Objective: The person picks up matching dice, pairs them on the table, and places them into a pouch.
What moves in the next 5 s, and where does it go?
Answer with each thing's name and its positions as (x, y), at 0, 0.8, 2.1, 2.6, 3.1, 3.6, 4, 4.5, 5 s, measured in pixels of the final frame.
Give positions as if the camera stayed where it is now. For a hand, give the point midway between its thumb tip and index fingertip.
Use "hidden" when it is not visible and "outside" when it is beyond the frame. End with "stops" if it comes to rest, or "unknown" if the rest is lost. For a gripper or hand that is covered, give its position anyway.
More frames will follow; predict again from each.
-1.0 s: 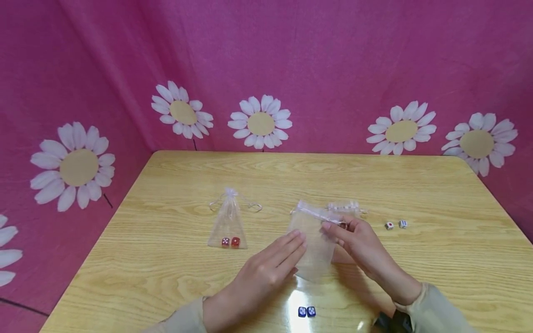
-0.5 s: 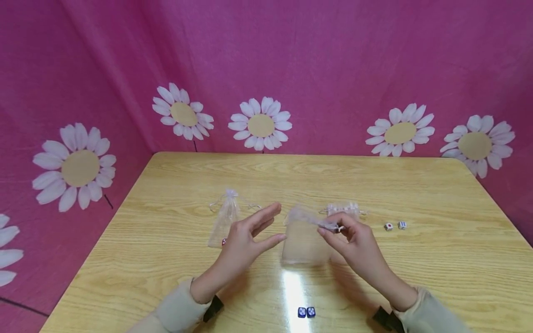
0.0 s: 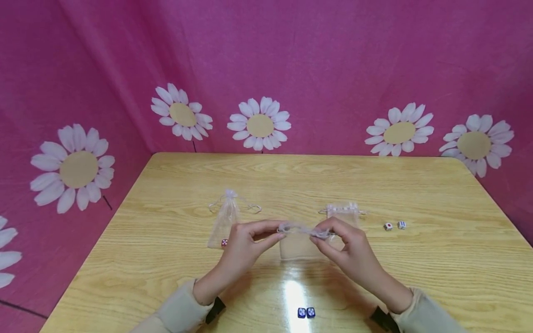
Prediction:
sheer drawstring pouch: (303, 240) (292, 245) (292, 252) (291, 253) (293, 248) (292, 245) (290, 240) stops
left hand: (289, 227) (282, 230) (282, 236) (282, 237) (285, 239) (284, 241) (284, 241) (282, 239) (281, 237)
right hand: (314, 235) (316, 236) (316, 242) (315, 241) (310, 243) (309, 245) (309, 244) (319, 245) (325, 259)

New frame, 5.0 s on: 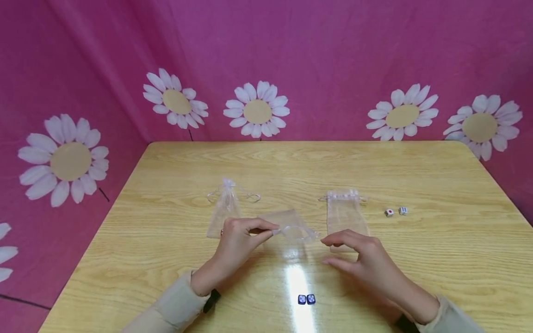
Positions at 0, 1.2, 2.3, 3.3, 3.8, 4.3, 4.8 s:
blue die: (311, 299) (311, 299) (308, 272) (303, 236) (282, 218) stops
right hand: (324, 249) (309, 296) (308, 270) (305, 233) (305, 233) (306, 249) (305, 279)

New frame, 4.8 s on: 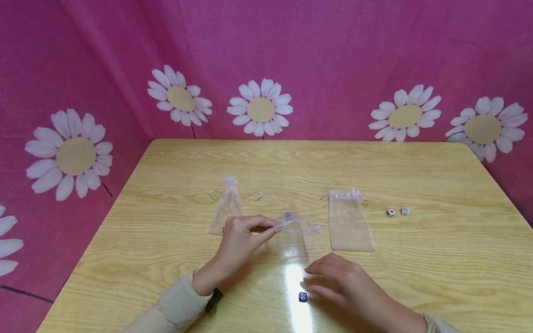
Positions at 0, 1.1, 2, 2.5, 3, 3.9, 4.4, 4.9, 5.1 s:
sheer drawstring pouch: (293, 225) hidden (293, 234) (292, 233) (293, 228) (291, 232) (288, 233) stops
blue die: (288, 216) hidden (295, 225) (297, 226) (299, 219) (294, 225) (295, 227) (296, 250) (297, 255)
blue die: (303, 297) (302, 295) (314, 243) (311, 234) (290, 219) (287, 224) (287, 227) (287, 250) (288, 255)
right hand: (307, 277) (302, 293) (316, 242) (312, 233) (310, 232) (313, 228) (319, 230) (322, 227) (324, 224)

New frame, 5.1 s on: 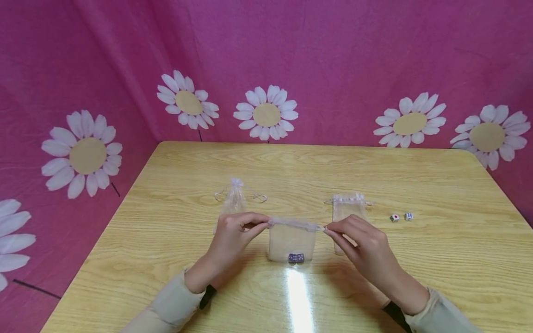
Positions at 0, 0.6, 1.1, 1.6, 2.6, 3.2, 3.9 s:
sheer drawstring pouch: (292, 240) (296, 238) (291, 234) (290, 232) (290, 234) (291, 224) (293, 223)
blue die: (301, 258) (304, 259) (300, 253) (297, 244) (297, 252) (296, 248) (296, 246)
blue die: (292, 258) (297, 260) (292, 252) (291, 242) (290, 250) (284, 245) (285, 244)
left hand: (273, 221) (261, 215) (252, 211) (248, 208) (251, 202) (257, 192) (260, 186)
right hand: (328, 229) (340, 223) (348, 221) (351, 220) (347, 214) (341, 200) (333, 195)

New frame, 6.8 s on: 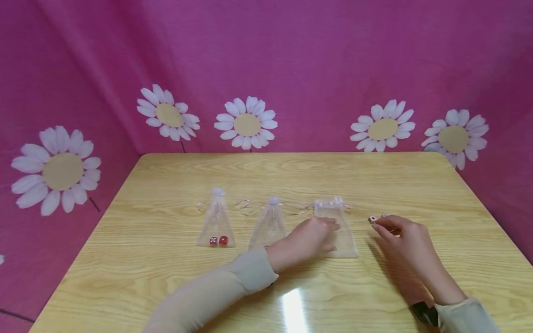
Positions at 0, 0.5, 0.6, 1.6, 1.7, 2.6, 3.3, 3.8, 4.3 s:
white die: (385, 216) (385, 216) (385, 216) (385, 216) (385, 217) (375, 222) (346, 247) (314, 280) (297, 301)
left hand: (336, 235) (337, 243) (335, 244) (327, 247) stops
right hand: (372, 221) (385, 220) (387, 218) (382, 216) (382, 216) (371, 222) (344, 245) (313, 276) (296, 297)

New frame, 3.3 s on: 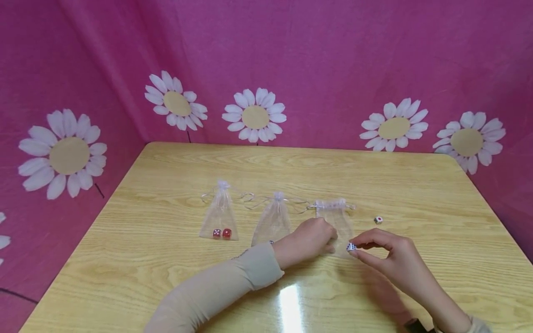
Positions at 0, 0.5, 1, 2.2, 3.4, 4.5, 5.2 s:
white die: (351, 247) (318, 278) (300, 298) (300, 304) stops
white die: (378, 219) (378, 219) (378, 219) (378, 219) (378, 219) (379, 223) (368, 231)
right hand: (350, 245) (318, 275) (299, 295) (306, 294) (377, 216) (377, 221) (365, 231)

